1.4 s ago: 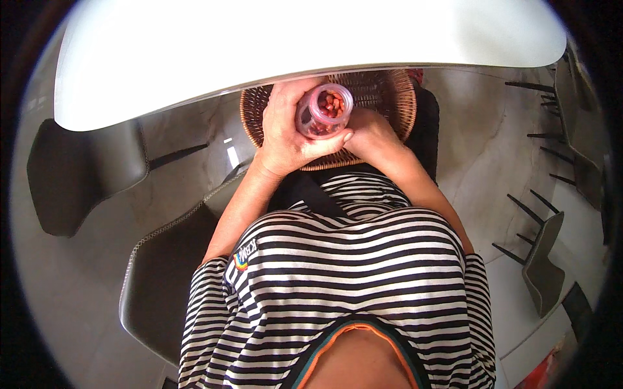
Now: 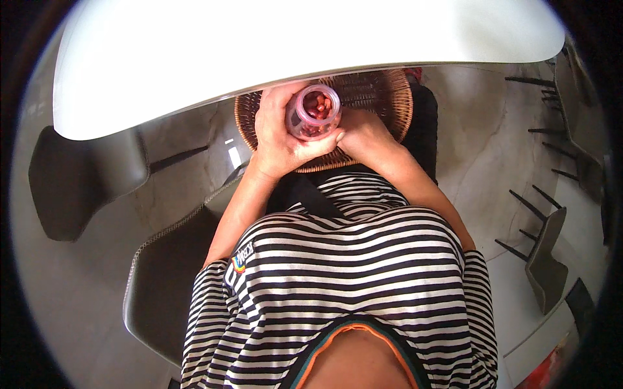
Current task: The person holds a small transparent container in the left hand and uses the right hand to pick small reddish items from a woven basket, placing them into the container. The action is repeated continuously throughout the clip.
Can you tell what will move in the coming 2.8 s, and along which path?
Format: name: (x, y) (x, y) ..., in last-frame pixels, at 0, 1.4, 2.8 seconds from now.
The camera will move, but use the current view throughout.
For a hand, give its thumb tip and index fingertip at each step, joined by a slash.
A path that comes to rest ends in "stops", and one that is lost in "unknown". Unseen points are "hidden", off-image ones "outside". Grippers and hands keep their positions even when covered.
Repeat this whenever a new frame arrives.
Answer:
small transparent jar of reddish items: (313, 112) (272, 118) (315, 126)
left hand: (342, 133)/(306, 84) (315, 129)/(289, 107) (334, 140)/(310, 91)
right hand: (332, 131)/(329, 125) (372, 100)/(379, 93) (374, 109)/(367, 101)

